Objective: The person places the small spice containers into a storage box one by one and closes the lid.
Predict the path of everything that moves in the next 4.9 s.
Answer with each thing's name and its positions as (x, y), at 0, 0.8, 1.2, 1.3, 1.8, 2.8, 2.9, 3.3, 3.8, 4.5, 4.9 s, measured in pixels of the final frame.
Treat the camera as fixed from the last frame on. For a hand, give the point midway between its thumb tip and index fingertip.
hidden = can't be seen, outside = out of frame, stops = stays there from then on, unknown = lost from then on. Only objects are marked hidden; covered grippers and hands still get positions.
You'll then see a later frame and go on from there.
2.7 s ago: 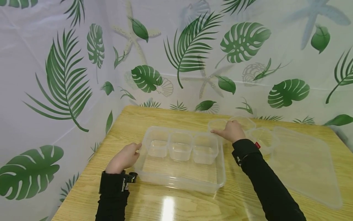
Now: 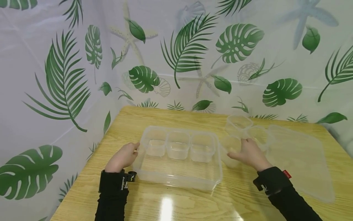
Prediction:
small clear plastic spice container: (231, 150) (237, 139) (216, 144) (208, 147) (198, 159) (196, 162) (196, 163) (196, 165) (196, 165) (197, 166) (194, 165)
right hand: (235, 144) (242, 137) (223, 142) (217, 145) (205, 154) (200, 157) (199, 158) (199, 158) (202, 158) (212, 161) (208, 162)

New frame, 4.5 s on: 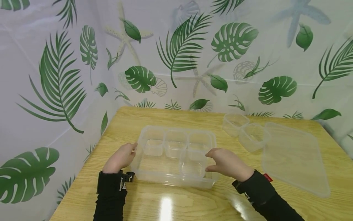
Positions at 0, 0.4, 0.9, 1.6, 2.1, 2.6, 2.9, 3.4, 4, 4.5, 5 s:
small clear plastic spice container: (195, 165) (192, 164) (177, 164) (162, 163) (152, 162) (150, 162) stops
right hand: (209, 159) (205, 161) (195, 161) (180, 159) (173, 159) (169, 159) (167, 158) (168, 150) (207, 136) (241, 133) (255, 133)

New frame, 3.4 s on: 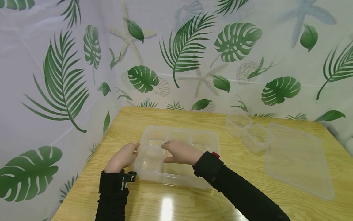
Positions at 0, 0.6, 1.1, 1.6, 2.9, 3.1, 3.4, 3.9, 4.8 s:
small clear plastic spice container: (257, 138) (257, 138) (257, 138) (256, 138) (257, 139) (259, 138) (260, 135) (238, 142) (205, 157)
right hand: (170, 151) (210, 136) (244, 134) (258, 134) (263, 136) (265, 136) (262, 136) (242, 143) (215, 155)

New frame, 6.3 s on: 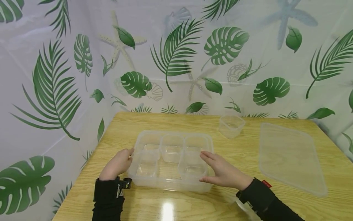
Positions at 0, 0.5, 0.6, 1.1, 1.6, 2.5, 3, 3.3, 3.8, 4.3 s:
small clear plastic spice container: (194, 165) (194, 167) (194, 167) (194, 168) (194, 168) (183, 168) (172, 168) stops
right hand: (203, 162) (203, 164) (203, 164) (203, 166) (204, 164) (198, 165) (189, 163) (186, 163) (193, 152) (223, 124)

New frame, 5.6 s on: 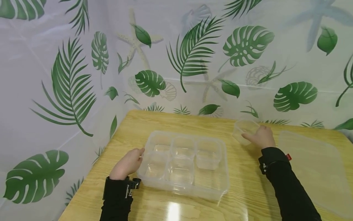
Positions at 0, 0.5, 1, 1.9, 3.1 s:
small clear plastic spice container: (247, 133) (250, 137) (239, 141) (212, 173) (209, 175)
right hand: (250, 130) (254, 131) (247, 141) (222, 168) (219, 169)

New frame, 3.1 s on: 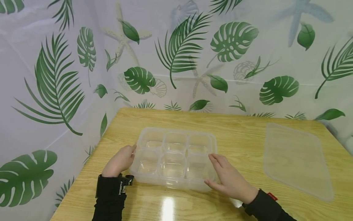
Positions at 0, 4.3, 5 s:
translucent rectangular storage box lid: (297, 159) (257, 147) (213, 171)
left hand: (144, 146) (146, 139) (162, 140)
right hand: (209, 162) (309, 166) (273, 171)

